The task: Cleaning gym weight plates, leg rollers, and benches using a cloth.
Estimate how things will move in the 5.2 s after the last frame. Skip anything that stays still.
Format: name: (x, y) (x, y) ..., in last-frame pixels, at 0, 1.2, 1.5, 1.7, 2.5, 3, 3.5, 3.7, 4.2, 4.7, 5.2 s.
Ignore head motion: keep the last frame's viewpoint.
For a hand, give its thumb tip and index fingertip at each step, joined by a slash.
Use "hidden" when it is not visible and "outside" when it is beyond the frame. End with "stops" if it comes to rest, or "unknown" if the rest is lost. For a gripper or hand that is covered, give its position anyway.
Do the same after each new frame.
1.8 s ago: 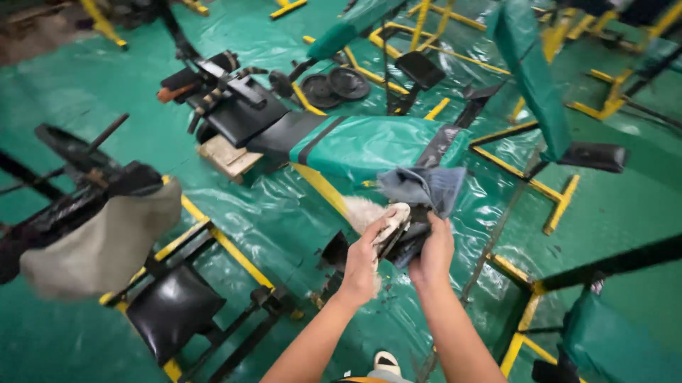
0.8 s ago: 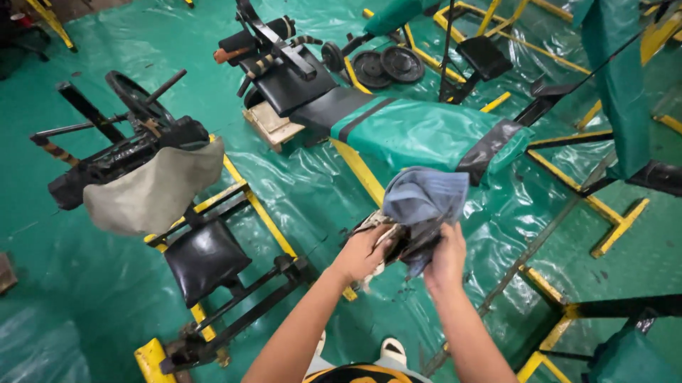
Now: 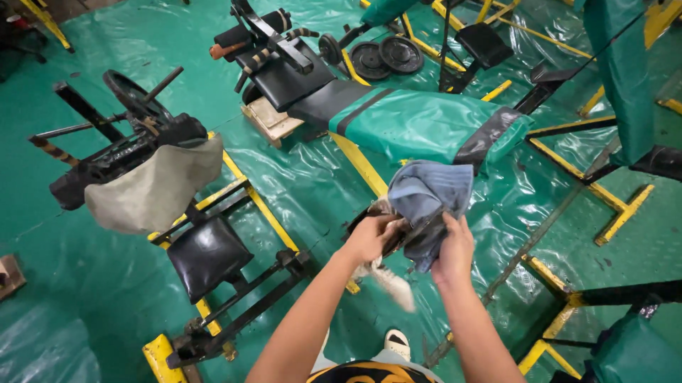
white cleaning cloth: (384, 266) (350, 213) (345, 218) (347, 211) (261, 313) (202, 305) (276, 220) (297, 229) (330, 341) (514, 273) (412, 220)
blue-grey cloth: (429, 204) (431, 222) (427, 218) (421, 212) (418, 286) (286, 283) (204, 259) stops
left hand: (399, 226)/(405, 224) (364, 231)/(369, 205) (358, 228)/(359, 203) (366, 228)/(367, 201) (271, 312)/(255, 309) (209, 318)/(204, 313) (246, 243)/(231, 211) (257, 232)/(236, 188) (307, 225)/(297, 198) (401, 224)/(430, 202) (385, 209)/(414, 206)
right hand: (449, 216)/(447, 202) (454, 226)/(453, 216) (450, 221)/(454, 215) (443, 218)/(436, 207) (421, 282)/(420, 278) (285, 274)/(287, 267) (290, 221)/(269, 223) (328, 221)/(300, 221) (369, 290)/(315, 282) (469, 292)/(516, 258) (415, 197)/(416, 194)

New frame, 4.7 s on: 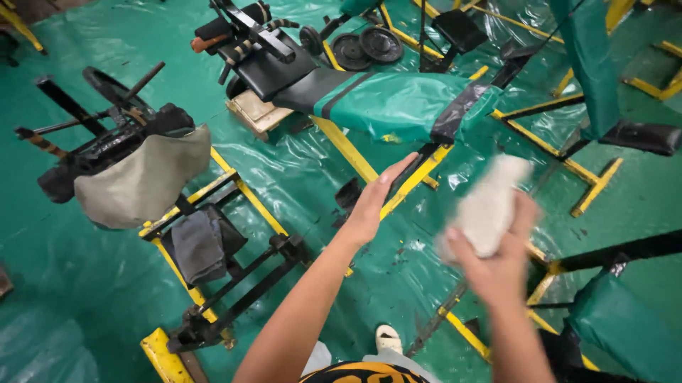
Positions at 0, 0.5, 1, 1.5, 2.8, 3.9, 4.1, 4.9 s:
white cleaning cloth: (487, 207) (397, 177) (406, 161) (410, 158) (418, 163) (495, 52) (443, 98) (413, 90)
left hand: (386, 175)/(412, 159) (372, 171)/(399, 168) (395, 170)/(402, 161) (402, 168)/(402, 158) (397, 201)/(394, 185) (435, 109)/(418, 103) (409, 108)/(397, 105) (379, 122)/(367, 124)
right hand: (449, 229)/(488, 195) (398, 155)/(400, 153) (413, 146)/(404, 154) (438, 129)/(418, 141) (421, 187)/(409, 164) (514, 77)/(494, 57) (435, 122)/(418, 118) (421, 109)/(406, 113)

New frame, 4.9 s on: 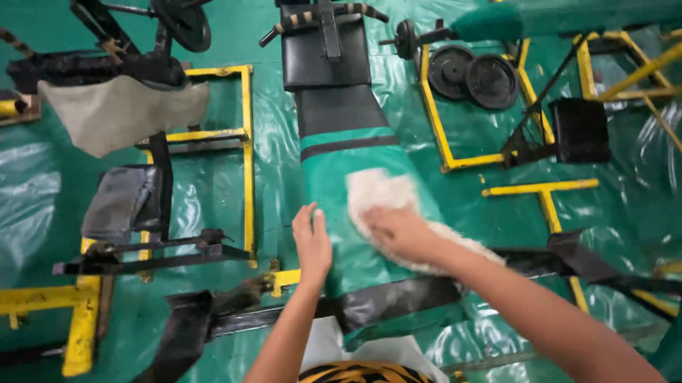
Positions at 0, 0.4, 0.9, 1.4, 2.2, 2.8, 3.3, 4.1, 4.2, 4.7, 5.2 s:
white cleaning cloth: (386, 204) (374, 187) (387, 163) (380, 144) (346, 155) (413, 211) (442, 264) (444, 279) (446, 280) (445, 263) (443, 263)
left hand: (320, 215)/(312, 204) (322, 198)/(311, 194) (327, 186)/(310, 173) (324, 182)/(307, 169) (322, 181)/(294, 168) (314, 171)/(303, 163) (365, 236)/(363, 226) (416, 309)/(409, 261) (414, 310)/(408, 260) (417, 316)/(405, 258) (398, 282)/(397, 252)
right hand: (373, 234)/(360, 224) (358, 214)/(345, 194) (358, 177)/(352, 157) (356, 150)/(359, 133) (326, 174)/(326, 153) (387, 232)/(383, 202) (434, 307)/(436, 276) (437, 287)/(453, 264) (420, 305)/(432, 279) (440, 245)/(438, 244) (417, 268)/(429, 247)

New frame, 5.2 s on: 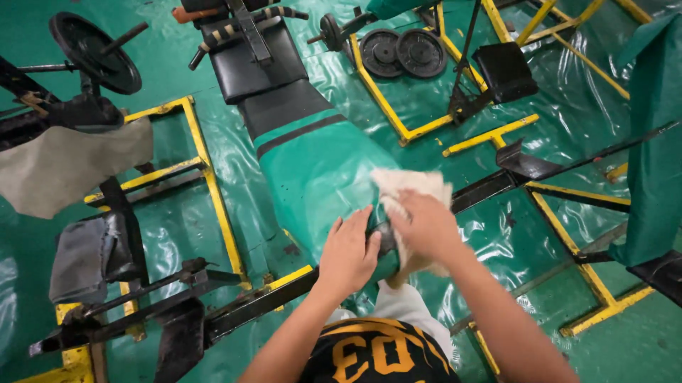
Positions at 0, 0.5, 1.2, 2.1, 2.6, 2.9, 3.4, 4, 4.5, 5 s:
white cleaning cloth: (413, 207) (413, 221) (446, 200) (477, 174) (524, 119) (493, 171) (486, 178) (581, 132) (509, 147) (571, 128)
left hand: (375, 234)/(367, 207) (372, 238)/(372, 219) (377, 241)/(374, 220) (484, 202)/(461, 169) (524, 147)/(521, 147) (527, 166)/(519, 162) (515, 168)/(514, 172) (593, 145)/(593, 153) (475, 153)/(462, 158) (577, 136)/(543, 123)
right hand: (391, 218)/(397, 198) (392, 263)/(395, 239) (450, 223)/(451, 202) (492, 166)/(478, 164) (608, 130)/(610, 114) (607, 119)/(604, 112) (603, 122)/(601, 118) (677, 108)/(669, 91) (555, 127)/(534, 149) (586, 115)/(553, 130)

